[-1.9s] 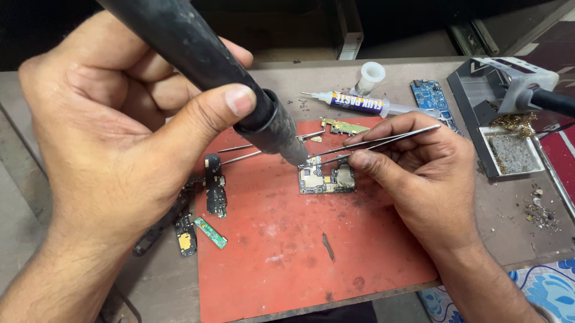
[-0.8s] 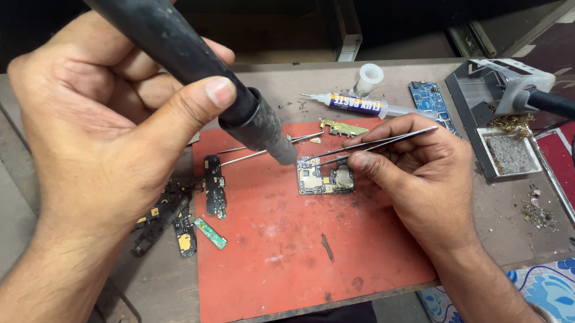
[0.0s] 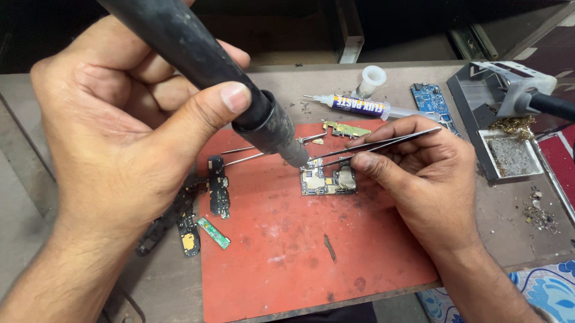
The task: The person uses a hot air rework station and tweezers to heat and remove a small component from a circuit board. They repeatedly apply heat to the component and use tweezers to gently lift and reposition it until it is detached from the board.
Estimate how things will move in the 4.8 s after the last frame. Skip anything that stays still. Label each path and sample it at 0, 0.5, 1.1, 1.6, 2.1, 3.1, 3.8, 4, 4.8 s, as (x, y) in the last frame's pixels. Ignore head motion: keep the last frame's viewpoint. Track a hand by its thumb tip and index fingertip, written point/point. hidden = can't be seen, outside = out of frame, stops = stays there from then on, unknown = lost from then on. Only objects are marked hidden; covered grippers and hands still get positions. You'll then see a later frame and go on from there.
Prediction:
black hot air gun: (214, 72) (279, 76) (233, 74) (236, 82) (230, 83) stops
long metal tweezers: (374, 145) (411, 157) (392, 145) (392, 146) (388, 148) stops
left hand: (239, 88)/(223, 50) (289, 84)/(275, 48) (243, 79)/(222, 53) (254, 86)/(230, 70) (249, 89)/(225, 64) (247, 89)/(223, 63) (249, 94)/(229, 65) stops
right hand: (361, 154)/(370, 138) (395, 162)/(406, 149) (377, 153)/(390, 136) (380, 152)/(391, 136) (375, 155)/(385, 140) stops

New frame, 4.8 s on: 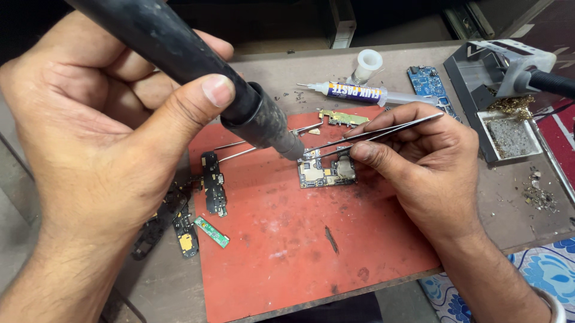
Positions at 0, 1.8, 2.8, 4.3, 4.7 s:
black hot air gun: (195, 66) (189, 58) (189, 60) (194, 63) (183, 56)
left hand: (218, 78)/(192, 46) (212, 68)/(181, 38) (216, 71)/(187, 39) (221, 75)/(194, 45) (204, 69)/(172, 38)

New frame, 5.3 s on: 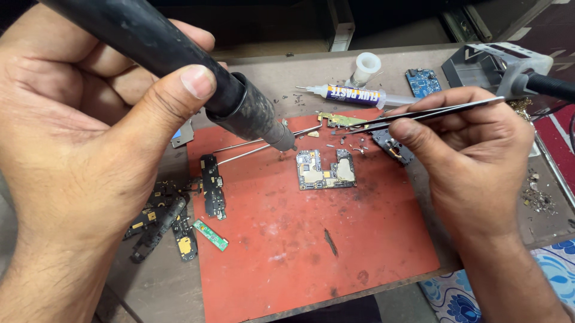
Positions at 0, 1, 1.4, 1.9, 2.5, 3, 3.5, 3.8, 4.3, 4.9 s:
black hot air gun: (176, 57) (175, 60) (175, 63) (178, 67) (173, 68) (174, 70) (189, 81) (175, 66) (179, 70) (186, 77)
long metal tweezers: (424, 115) (406, 123) (419, 122) (397, 129) (402, 132) (399, 136) (404, 140) (404, 154) (401, 156) (398, 157)
left hand: (201, 71)/(166, 37) (203, 74)/(175, 41) (205, 74)/(175, 42) (208, 81)/(177, 43) (195, 83)/(159, 28) (202, 88)/(159, 19) (231, 114)/(185, 2) (221, 102)/outside (222, 110)/outside (231, 113)/outside
right hand: (400, 121)/(416, 106) (385, 129)/(396, 113) (395, 130)/(410, 114) (382, 137)/(394, 121) (384, 141)/(396, 124) (383, 141)/(395, 125) (393, 148)/(406, 126) (392, 164)/(405, 144) (390, 165)/(403, 145) (386, 167)/(398, 145)

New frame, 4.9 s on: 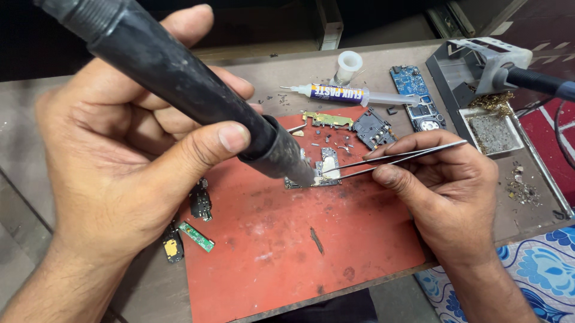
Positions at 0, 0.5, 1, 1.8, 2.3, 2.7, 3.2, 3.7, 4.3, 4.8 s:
long metal tweezers: (392, 159) (392, 153) (390, 144) (382, 149) (386, 147) (386, 147) (385, 148) stops
right hand: (380, 169)/(392, 147) (384, 161)/(394, 140) (386, 151)/(393, 131) (379, 156)/(391, 138) (381, 157)/(392, 136) (381, 157)/(392, 137) (381, 158)/(391, 137) (382, 160)/(391, 140) (380, 162)/(391, 144) (380, 162)/(391, 145)

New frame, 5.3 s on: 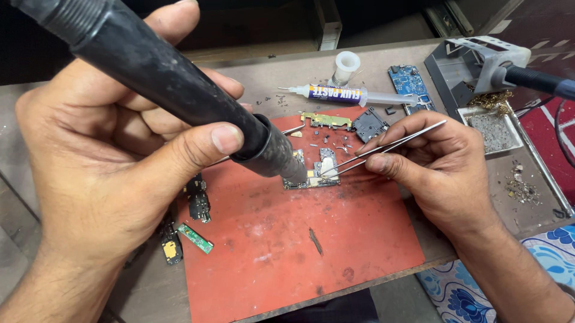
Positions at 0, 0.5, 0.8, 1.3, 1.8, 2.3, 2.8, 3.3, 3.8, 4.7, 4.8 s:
black hot air gun: (189, 90) (191, 90) (192, 90) (193, 93) (195, 96) (193, 93) (192, 93) (194, 97) (199, 101) (197, 95) (196, 95)
left hand: (230, 125)/(187, 23) (234, 125)/(193, 24) (234, 126)/(193, 26) (235, 127)/(195, 27) (237, 131)/(194, 25) (234, 129)/(190, 24) (229, 127)/(186, 22) (232, 128)/(192, 34) (235, 126)/(209, 89) (234, 126)/(194, 39) (233, 126)/(194, 38)

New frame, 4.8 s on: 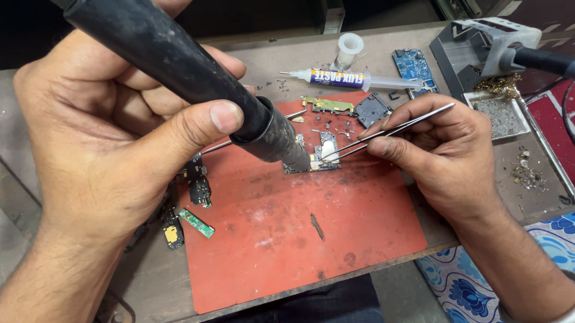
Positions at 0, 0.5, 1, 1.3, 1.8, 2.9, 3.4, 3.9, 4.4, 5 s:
black hot air gun: (191, 71) (191, 68) (190, 67) (195, 72) (190, 68) (195, 72) (202, 79) stops
left hand: (231, 104)/(189, 10) (231, 102)/outside (231, 102)/outside (232, 104)/outside (231, 105)/outside (231, 99)/(199, 43) (227, 95)/(201, 60) stops

